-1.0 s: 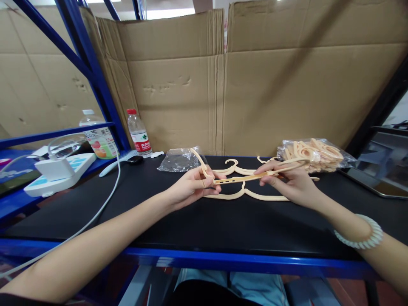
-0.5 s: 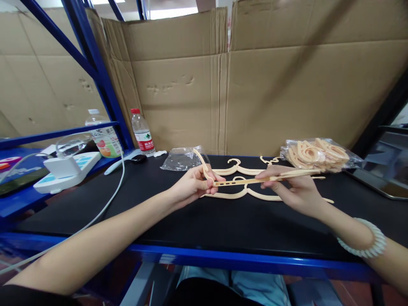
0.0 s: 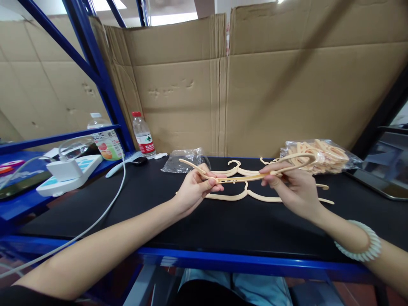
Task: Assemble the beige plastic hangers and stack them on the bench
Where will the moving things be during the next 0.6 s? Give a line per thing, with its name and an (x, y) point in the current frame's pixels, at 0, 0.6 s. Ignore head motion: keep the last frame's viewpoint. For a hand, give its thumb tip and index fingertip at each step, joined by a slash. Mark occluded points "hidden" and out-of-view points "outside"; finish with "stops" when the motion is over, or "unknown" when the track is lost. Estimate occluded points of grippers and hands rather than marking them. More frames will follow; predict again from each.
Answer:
beige plastic hanger: (270, 174) (272, 161)
left hand: (222, 180)/(210, 179) (232, 197)/(224, 200)
right hand: (267, 174)/(260, 174) (272, 157)/(272, 159)

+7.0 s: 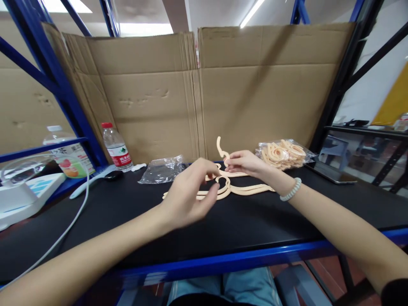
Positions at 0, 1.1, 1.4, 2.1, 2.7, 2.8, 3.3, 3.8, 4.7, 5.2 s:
beige plastic hanger: hidden (220, 172) (219, 171) (238, 160) (237, 172) (236, 173) (237, 176) (237, 177) (232, 173) (229, 184)
beige hanger end piece: (222, 152) (182, 162) (183, 159) (172, 179) (171, 175) (172, 176) (176, 179) (174, 179) (165, 183) (174, 195)
left hand: (216, 177)/(216, 171) (195, 168)/(192, 168) (197, 168)/(195, 168) (189, 187)/(185, 186) (184, 188)/(179, 189) (184, 188)/(179, 190) (186, 196)/(180, 194) (186, 196)/(179, 194) (188, 187)/(177, 187) (205, 240)/(211, 244)
right hand: (225, 163)/(226, 163) (230, 176)/(230, 177) (227, 176)/(231, 178) (236, 171)/(239, 177) (233, 178)/(239, 189) (233, 179)/(239, 190) (231, 182)/(233, 193) (230, 184)/(229, 194) (226, 177)/(223, 175) (224, 188)/(225, 186)

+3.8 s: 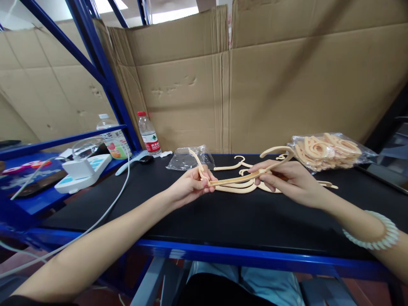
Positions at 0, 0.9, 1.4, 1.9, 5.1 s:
beige plastic hanger: (266, 170) (262, 165) (256, 177) (256, 180) (259, 172)
beige hanger end piece: (200, 166) (191, 169) (200, 181) (199, 181) (208, 172)
left hand: (214, 183)/(205, 180) (214, 174)/(203, 174) (230, 229)/(236, 234) (234, 232)/(246, 213) (232, 201)/(239, 189)
right hand: (263, 176)/(259, 186) (258, 168)/(253, 165) (252, 180)/(253, 179) (257, 189)/(260, 189) unknown

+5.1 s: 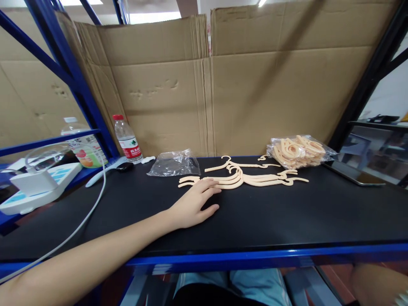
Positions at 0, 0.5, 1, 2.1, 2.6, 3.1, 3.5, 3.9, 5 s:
beige plastic hanger: (229, 163) (229, 163) (229, 163) (229, 163) (229, 163) (227, 154) (235, 141) (242, 154) (232, 178)
beige hanger end piece: (263, 158) (263, 158) (263, 158) (232, 151) (196, 175) (188, 168) (181, 169) (179, 167) (190, 179)
left hand: (217, 206)/(223, 193) (216, 206)/(223, 201) (216, 205)/(223, 201) (218, 193)/(221, 182) (212, 182)/(208, 183) (205, 176)/(200, 177) (201, 176)/(198, 177) (197, 174)/(194, 173) (213, 188)/(206, 188)

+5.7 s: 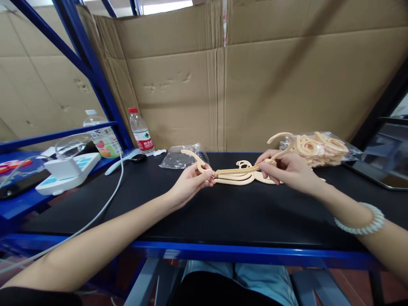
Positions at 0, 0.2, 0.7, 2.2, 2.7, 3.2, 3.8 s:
beige plastic hanger: (266, 163) (266, 164) (263, 172) (262, 173) (259, 166) (263, 166) (252, 173)
beige hanger end piece: (198, 161) (200, 161) (204, 169) (201, 174) (193, 168) (203, 173) (202, 172)
left hand: (217, 172)/(211, 172) (217, 175)/(213, 176) (218, 189)/(214, 186) (219, 190)/(209, 185) (217, 177)/(207, 176) (229, 209)/(229, 210) (231, 217)/(240, 202)
right hand: (258, 165)/(261, 172) (258, 166)/(259, 172) (259, 175)/(257, 177) (255, 177)/(259, 187) (252, 166)/(253, 167) (256, 162)/(259, 165) (251, 175)/(249, 162)

